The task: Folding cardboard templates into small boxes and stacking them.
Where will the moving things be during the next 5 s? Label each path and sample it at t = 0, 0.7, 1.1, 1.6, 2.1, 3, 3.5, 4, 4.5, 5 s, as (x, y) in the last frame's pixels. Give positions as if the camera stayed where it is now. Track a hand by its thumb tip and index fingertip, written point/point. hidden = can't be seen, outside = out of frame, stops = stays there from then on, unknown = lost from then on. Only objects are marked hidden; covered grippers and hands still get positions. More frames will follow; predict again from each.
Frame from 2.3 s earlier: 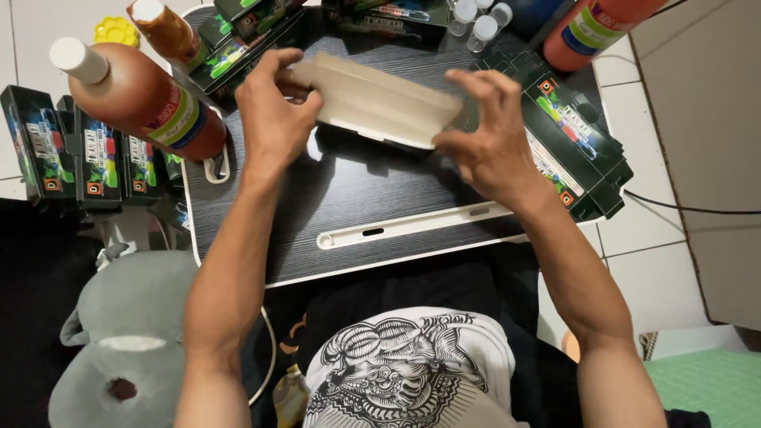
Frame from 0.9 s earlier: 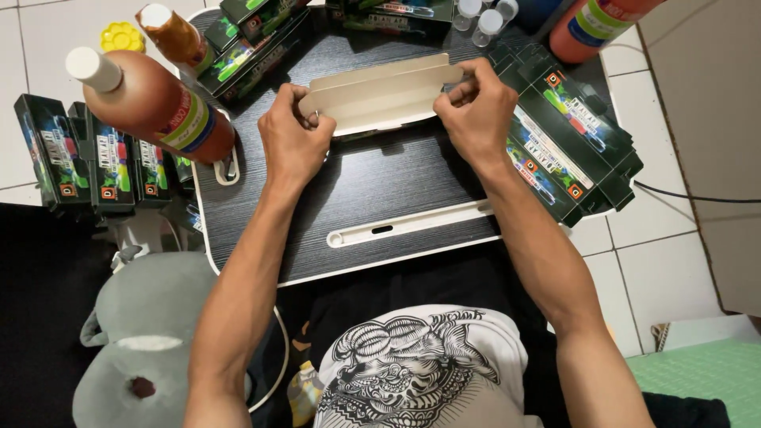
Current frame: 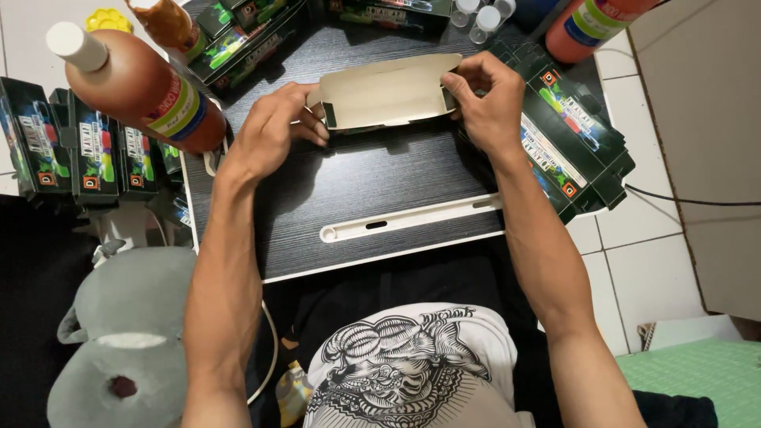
dark green printed cardboard box: (388, 95) (386, 100) (387, 108) (387, 104) (390, 106) (311, 98) (89, 136) (102, 154) stops
left hand: (299, 94)/(329, 95) (332, 95)/(321, 107) (325, 95)/(333, 84) (336, 106)/(337, 84) (341, 123)/(344, 108) (220, 179)/(177, 121) (121, 157)/(97, 156) (222, 166)/(232, 168) (370, 110)/(367, 112) (369, 111)/(365, 114)
right hand: (441, 74)/(455, 80) (441, 74)/(448, 83) (439, 89)/(440, 73) (434, 93)/(437, 73) (437, 103)/(437, 90) (443, 78)/(442, 74) (427, 92)/(428, 88) (424, 96)/(424, 95) (470, 126)/(481, 109) (510, 157)/(524, 163)

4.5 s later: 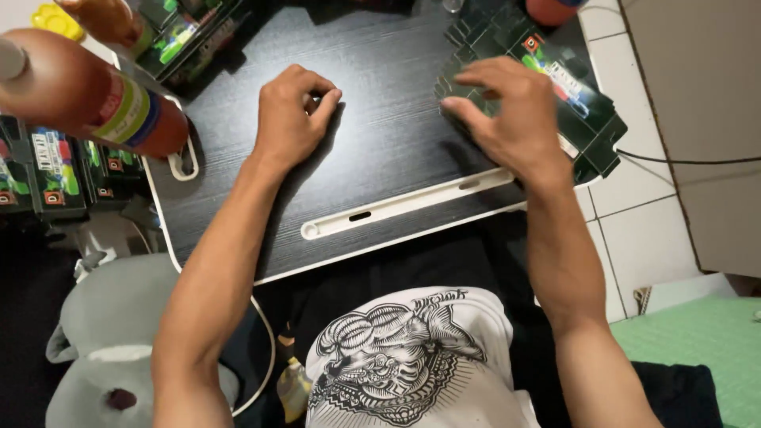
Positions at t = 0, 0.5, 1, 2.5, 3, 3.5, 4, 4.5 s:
flat green and white cardboard box template: (554, 93) (554, 93) (532, 85) (317, 105) (312, 115) (318, 119) (320, 117) (324, 116)
left hand: (336, 93)/(334, 96) (336, 94)/(332, 98) (339, 98)/(333, 99) (386, 151)/(351, 137) (371, 138)/(355, 126) (374, 142)/(319, 82) (372, 141)/(319, 81) (382, 124)/(321, 84)
right hand: (443, 100)/(453, 81) (490, 129)/(504, 134) (514, 112)/(512, 112) (382, 108)/(390, 96) (370, 90)/(382, 57) (361, 108)/(392, 76) (365, 80)/(396, 68) (367, 52)/(404, 60)

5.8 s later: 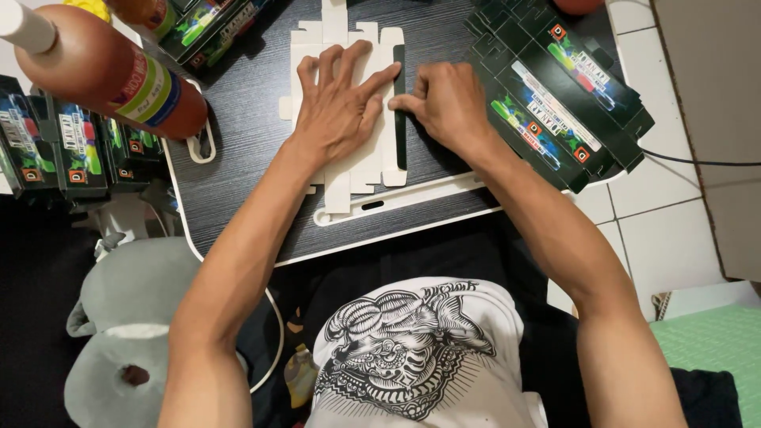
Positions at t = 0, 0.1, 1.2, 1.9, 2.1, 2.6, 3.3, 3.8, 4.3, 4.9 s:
flat green and white cardboard box template: (345, 107) (345, 107) (344, 108) (344, 107) (344, 107) (343, 106) (344, 106) (343, 105) (344, 107) (358, 115)
left hand: (379, 97)/(397, 66) (378, 99)/(398, 66) (400, 131)/(387, 51) (406, 169)/(377, 46) (405, 168)/(373, 48) (406, 165)/(373, 48) (405, 166)/(374, 54) (415, 144)/(383, 68) (404, 109)/(391, 111) (373, 112)/(368, 74)
right hand: (387, 101)/(427, 103) (388, 110)/(430, 112) (389, 167)/(425, 151) (387, 133)/(425, 126) (386, 115)/(415, 98) (384, 82)/(424, 62) (381, 51)/(419, 55) (385, 34)/(432, 49) (393, 29)/(428, 54) (366, 78)/(380, 49)

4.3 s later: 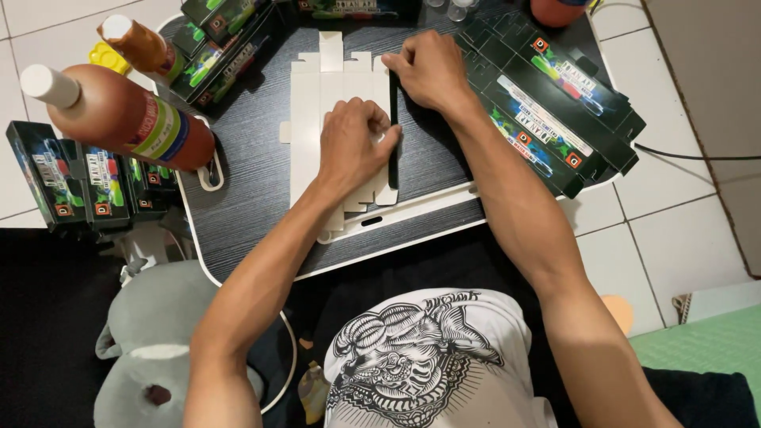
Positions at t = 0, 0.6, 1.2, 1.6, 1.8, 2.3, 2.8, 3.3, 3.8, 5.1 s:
flat green and white cardboard box template: (340, 131) (354, 138) stops
left hand: (396, 130)/(383, 132) (367, 134)/(359, 100) (380, 145)/(370, 102) (381, 143)/(368, 97) (380, 143)/(369, 97) (382, 143)/(369, 100) (381, 144)/(369, 98) (385, 151)/(369, 97) (387, 176)/(369, 97) (387, 177)/(369, 98)
right hand: (383, 56)/(417, 76) (360, 103)/(371, 76) (373, 65)/(396, 65) (375, 82)/(409, 77) (375, 94)/(410, 92) (381, 120)/(417, 122) (389, 158)/(424, 156) (395, 187)/(431, 185) (391, 178)/(426, 162) (376, 108)/(410, 96)

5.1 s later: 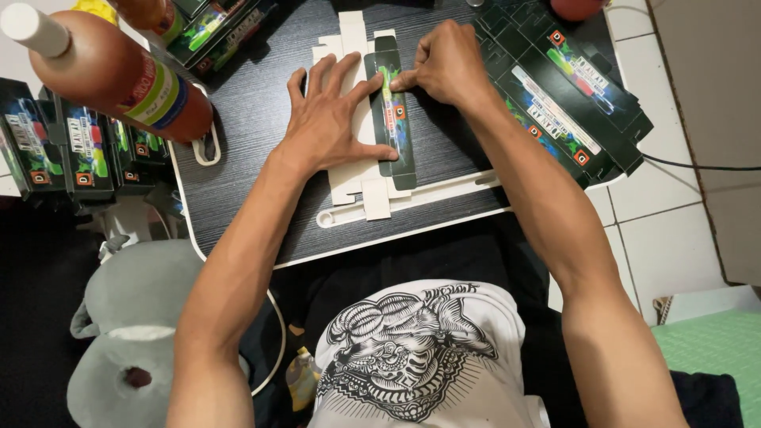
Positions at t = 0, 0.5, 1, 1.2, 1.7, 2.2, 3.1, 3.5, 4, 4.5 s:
left hand: (396, 161)/(382, 77) (396, 159)/(380, 76) (396, 159)/(382, 76) (397, 159)/(381, 76) (400, 109)/(362, 63) (358, 97)/(348, 59) (386, 133)/(370, 79) stops
right hand: (386, 89)/(422, 79) (382, 66)/(423, 58) (384, 48)/(426, 46) (385, 45)/(422, 50) (380, 39)/(418, 53) (365, 53)/(380, 45) (375, 42)/(401, 41) (378, 73)/(416, 71) (389, 121)/(427, 119) (397, 163)/(436, 159)

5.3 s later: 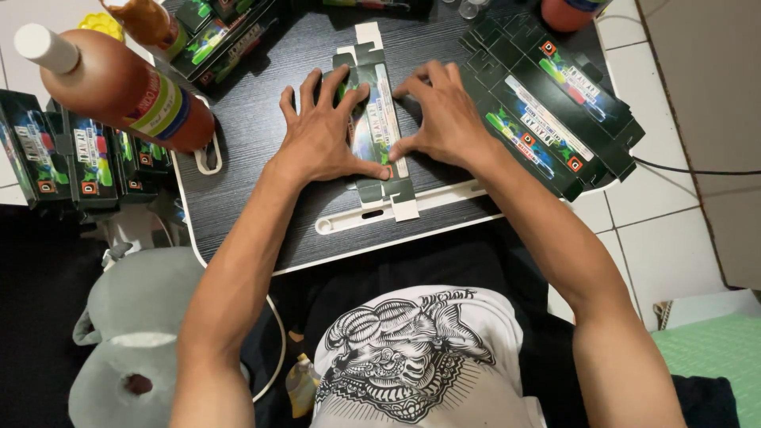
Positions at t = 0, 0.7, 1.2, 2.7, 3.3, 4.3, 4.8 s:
flat green and white cardboard box template: (375, 125) (374, 124) (375, 124) (371, 126) (376, 125) (392, 124) (375, 110)
left hand: (389, 180)/(366, 89) (387, 180)/(367, 89) (390, 180)/(366, 88) (373, 115)/(329, 48) (375, 109)/(326, 45) (365, 88)/(301, 56) (335, 83)/(323, 61)
right hand: (388, 162)/(396, 96) (380, 113)/(408, 79) (373, 84)/(407, 68) (373, 62)/(407, 66) (373, 63)/(411, 68) (377, 62)/(407, 70) (374, 45)/(371, 64)

